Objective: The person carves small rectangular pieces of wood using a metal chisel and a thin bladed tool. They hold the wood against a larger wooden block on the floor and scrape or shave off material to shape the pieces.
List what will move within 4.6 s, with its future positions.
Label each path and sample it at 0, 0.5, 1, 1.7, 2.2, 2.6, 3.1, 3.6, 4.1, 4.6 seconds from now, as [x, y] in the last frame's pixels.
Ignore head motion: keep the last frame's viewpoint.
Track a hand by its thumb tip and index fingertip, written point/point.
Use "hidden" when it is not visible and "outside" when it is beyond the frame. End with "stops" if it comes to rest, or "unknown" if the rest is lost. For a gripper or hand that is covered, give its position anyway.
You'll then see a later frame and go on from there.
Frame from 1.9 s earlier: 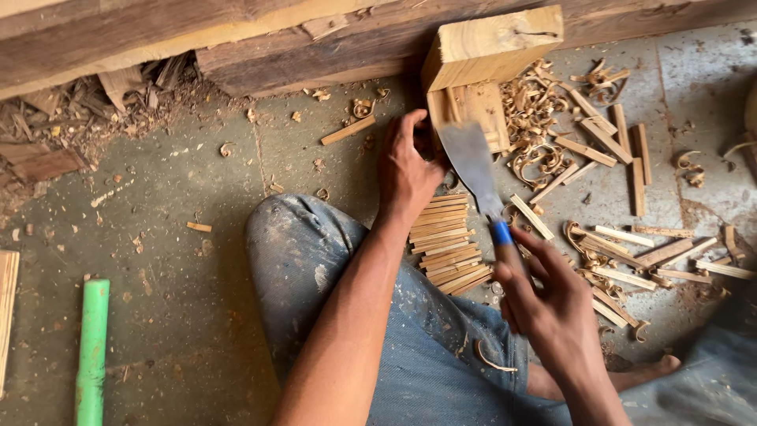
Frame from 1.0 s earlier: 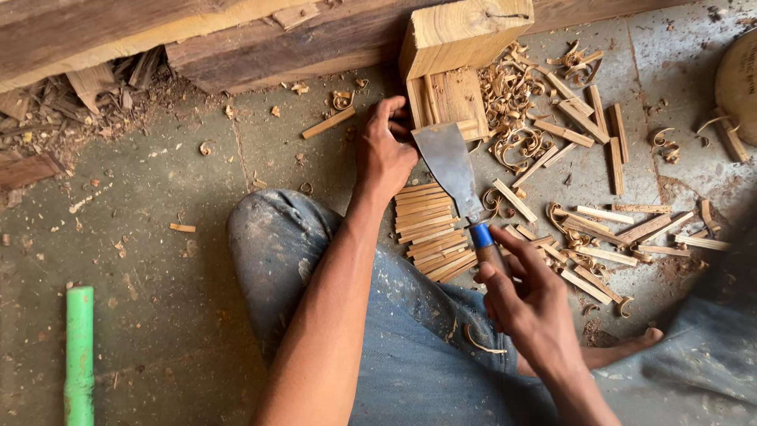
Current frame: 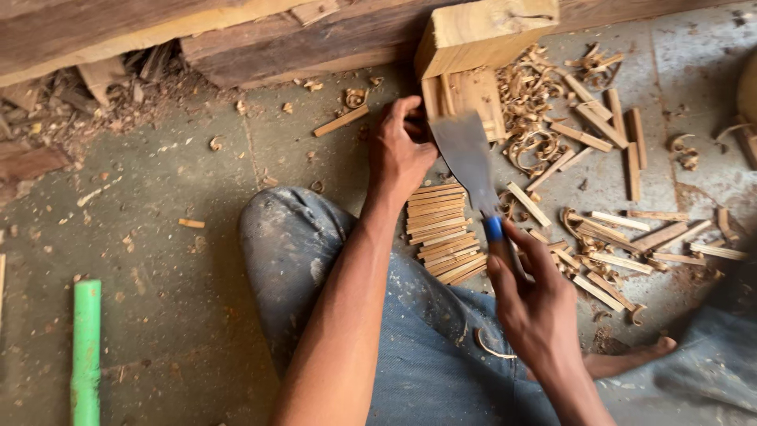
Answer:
wide metal chisel with blue collar: [486, 206] [510, 200] [600, 246] [549, 241] [511, 222] [510, 218] [504, 215] [512, 210] [507, 200] [507, 203]
left hand: [432, 147]/[412, 102] [446, 141]/[433, 95] [456, 129]/[454, 121] [464, 144]/[432, 108] [451, 135]/[423, 103] [443, 139]/[426, 105] [446, 138]/[426, 101] [454, 136]/[429, 101] [448, 139]/[424, 104] [447, 137]/[423, 103]
right hand: [494, 261]/[510, 226] [518, 264]/[528, 231] [597, 310]/[611, 278] [552, 308]/[568, 270] [524, 286]/[536, 247] [523, 280]/[537, 245] [516, 277]/[528, 247] [521, 269]/[533, 242] [515, 264]/[525, 235] [514, 267]/[528, 237]

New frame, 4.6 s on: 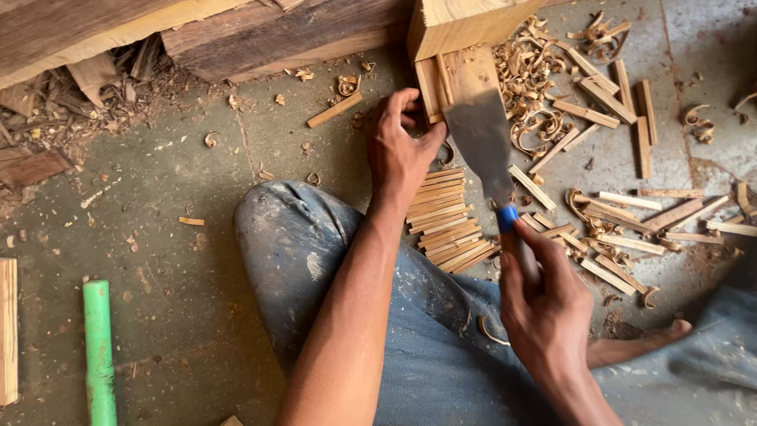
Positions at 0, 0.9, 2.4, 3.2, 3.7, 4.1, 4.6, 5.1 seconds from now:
wide metal chisel with blue collar: [500, 193] [503, 187] [495, 184] [489, 176] [489, 170] [483, 166] [485, 186] [482, 179]
right hand: [509, 258]/[523, 227] [513, 257]/[527, 221] [504, 245]/[515, 216] [505, 235]/[515, 208] [506, 230]/[515, 203] [499, 227]/[506, 204] [502, 248]/[511, 222] [496, 242]/[502, 211]

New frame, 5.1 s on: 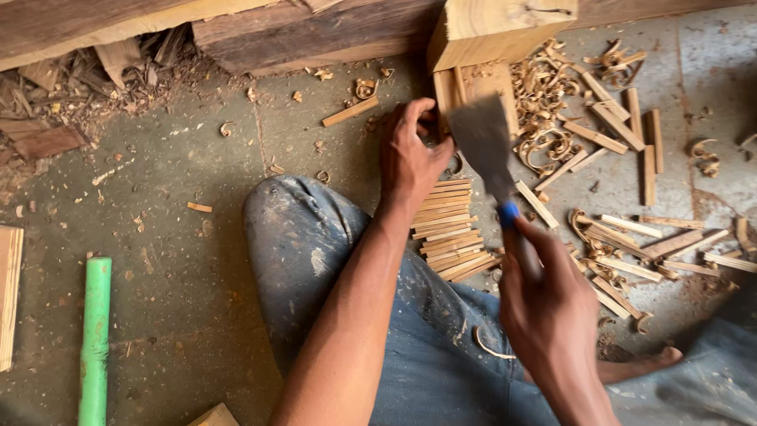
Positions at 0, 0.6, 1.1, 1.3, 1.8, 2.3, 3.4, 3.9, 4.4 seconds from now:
wide metal chisel with blue collar: [502, 191] [511, 190] [512, 174] [514, 192] [507, 198] [503, 182] [495, 205] [495, 198] [495, 191]
small rectangular wood strip: hidden hidden [457, 128] [455, 128] hidden hidden [487, 122] stops
left hand: [454, 135]/[430, 105] [457, 139]/[433, 107] [463, 138]/[435, 113] [461, 137]/[433, 111] [455, 143]/[432, 110] [455, 140]/[433, 108] [455, 142]/[452, 122] [447, 146]/[446, 123] [439, 150]/[437, 121]
right hand: [511, 254]/[518, 225] [521, 254]/[534, 224] [521, 235]/[533, 205] [522, 247]/[538, 217] [513, 255]/[526, 226] [506, 236]/[523, 207] [509, 260]/[516, 231] [513, 256]/[516, 231] [511, 245]/[514, 221]

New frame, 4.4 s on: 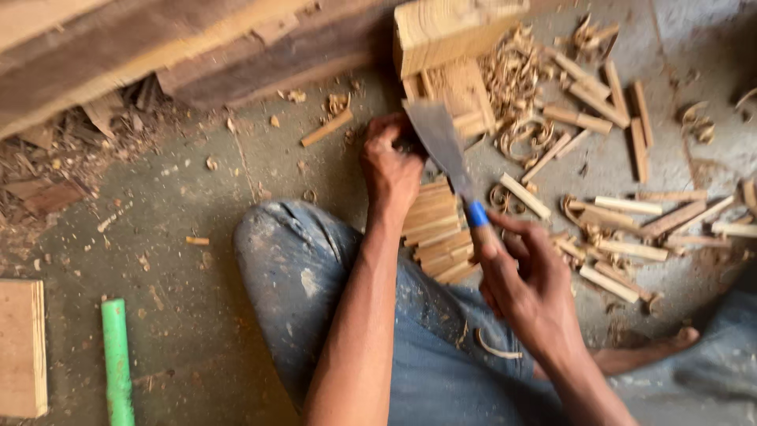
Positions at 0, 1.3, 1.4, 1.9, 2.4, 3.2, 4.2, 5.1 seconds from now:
wide metal chisel with blue collar: [466, 192] [597, 238] [590, 236] [552, 236] [554, 231] [475, 183] [468, 180] [478, 195]
left hand: [415, 152]/[409, 123] [431, 134]/[428, 130] [431, 134]/[427, 130] [449, 134]/[412, 113] [451, 134]/[424, 110] [427, 143]/[404, 115] [423, 148]/[402, 113] [411, 149]/[406, 115]
right hand: [487, 245]/[491, 219] [615, 308]/[611, 269] [610, 306]/[607, 266] [567, 304]/[576, 266] [568, 298]/[577, 264] [490, 246]/[500, 210] [484, 233]/[499, 204] [497, 259]/[505, 228]

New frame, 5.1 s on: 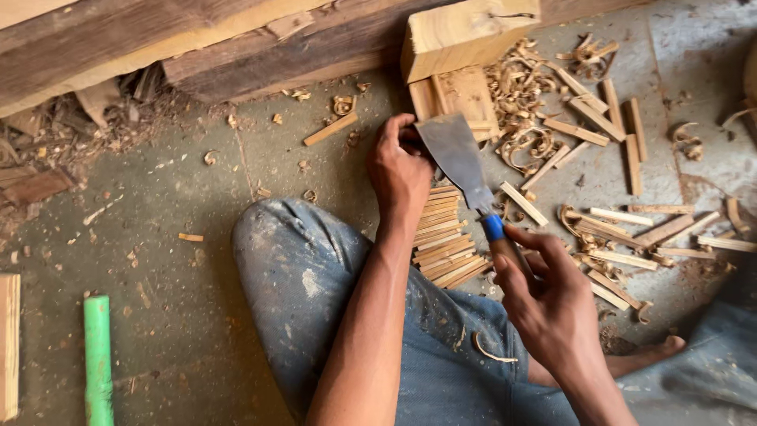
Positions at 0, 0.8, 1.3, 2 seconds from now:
wide metal chisel with blue collar: [483, 204] [481, 199] [482, 202] [466, 175]
left hand: [415, 156]/[411, 122] [417, 150]/[405, 118] [413, 153]/[402, 119] [420, 149]/[394, 117]
right hand: [501, 267]/[508, 237] [497, 257]/[504, 227] [493, 254]/[500, 224] [485, 231]/[489, 205]

